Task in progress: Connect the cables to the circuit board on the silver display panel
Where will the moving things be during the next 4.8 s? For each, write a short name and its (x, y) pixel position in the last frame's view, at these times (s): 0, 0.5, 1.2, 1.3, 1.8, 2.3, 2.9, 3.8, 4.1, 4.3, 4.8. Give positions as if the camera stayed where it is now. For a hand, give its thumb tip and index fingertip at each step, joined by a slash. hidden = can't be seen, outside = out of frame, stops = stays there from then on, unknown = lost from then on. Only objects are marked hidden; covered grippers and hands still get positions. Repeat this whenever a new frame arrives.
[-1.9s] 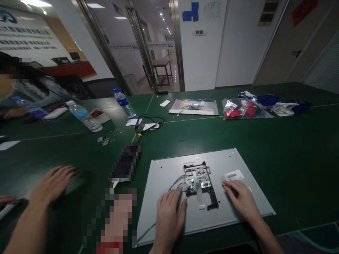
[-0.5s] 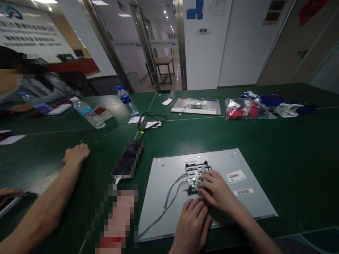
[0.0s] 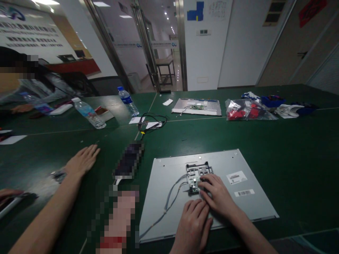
left hand: (209, 220)/(214, 210) (209, 221)/(214, 210) (205, 217)/(210, 203) stops

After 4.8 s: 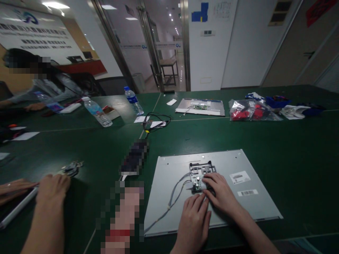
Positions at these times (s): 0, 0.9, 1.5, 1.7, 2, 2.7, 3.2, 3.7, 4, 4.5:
left hand: (207, 212)/(212, 199) (207, 213)/(212, 200) (208, 214)/(214, 208) (208, 214)/(214, 211) (207, 213)/(213, 211) (207, 212)/(209, 196) (207, 211)/(209, 196) (207, 212)/(212, 199) (207, 212)/(214, 203) (208, 213)/(214, 209)

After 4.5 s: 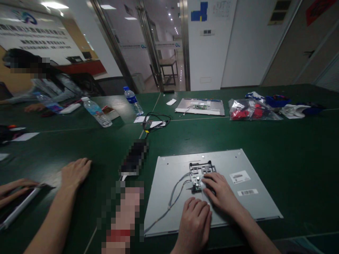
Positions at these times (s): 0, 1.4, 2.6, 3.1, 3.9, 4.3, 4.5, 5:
left hand: (208, 213)/(214, 209) (210, 213)/(214, 205) (209, 214)/(214, 206) (210, 212)/(212, 198) (210, 214)/(215, 207) stops

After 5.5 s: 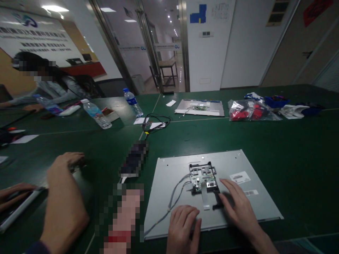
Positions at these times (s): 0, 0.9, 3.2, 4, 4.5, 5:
silver display panel with circuit board: (207, 191) (238, 186) hidden hidden hidden hidden
left hand: (196, 220)/(201, 215) (199, 219)/(195, 197) (140, 167)/(151, 164) (253, 244)/(249, 213) (252, 245)/(248, 213) (247, 240)/(243, 211)
right hand: (223, 196)/(220, 182) (269, 197)/(268, 181) (321, 164)/(322, 164) unknown

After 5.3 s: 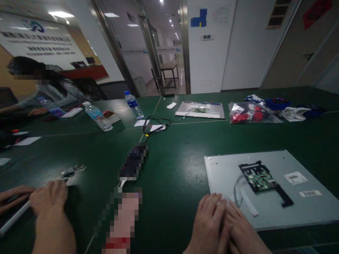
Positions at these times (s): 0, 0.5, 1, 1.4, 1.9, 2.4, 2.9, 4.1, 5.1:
silver display panel with circuit board: (265, 188) (240, 193) (222, 195) (214, 194) stops
white flat ribbon cable: (249, 204) (249, 204) (249, 204) (249, 204) (199, 214) (215, 204) (226, 204) (232, 210) (232, 210)
grey wire cable: (236, 193) (236, 193) (236, 193) (236, 193) (236, 193) (236, 193) (236, 193) (189, 195) (184, 200)
left hand: (231, 228)/(228, 202) (211, 216)/(206, 192) (193, 208)/(186, 191) (193, 202)/(187, 186) (192, 198)/(194, 193) (214, 205)/(218, 200) (221, 208)/(223, 196) (185, 207)/(191, 199) (181, 205)/(183, 199)
right hand: (225, 231)/(214, 211) (258, 203)/(253, 190) (258, 198)/(259, 181) (251, 196)/(252, 179) (252, 195)/(252, 179) (249, 198)/(247, 182) (231, 205)/(222, 194) (235, 202)/(230, 203) (236, 202)/(230, 203)

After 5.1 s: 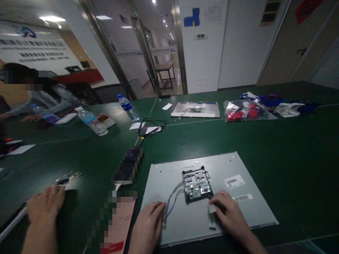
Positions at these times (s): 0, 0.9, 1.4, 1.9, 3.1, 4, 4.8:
white flat ribbon cable: (212, 215) (212, 215) (213, 214) (205, 211) (201, 201) stops
grey wire cable: (167, 207) (174, 192) (175, 191) (167, 206) stops
left hand: (163, 212)/(167, 205) (178, 200)/(181, 200) (183, 201)/(186, 196) (196, 213)/(199, 212) (202, 219)/(209, 211) (200, 221)/(207, 214) (200, 220)/(206, 214)
right hand: (217, 207)/(211, 207) (217, 207)/(211, 208) (217, 206)/(212, 207) (206, 202)/(202, 203) (202, 192)/(199, 193) stops

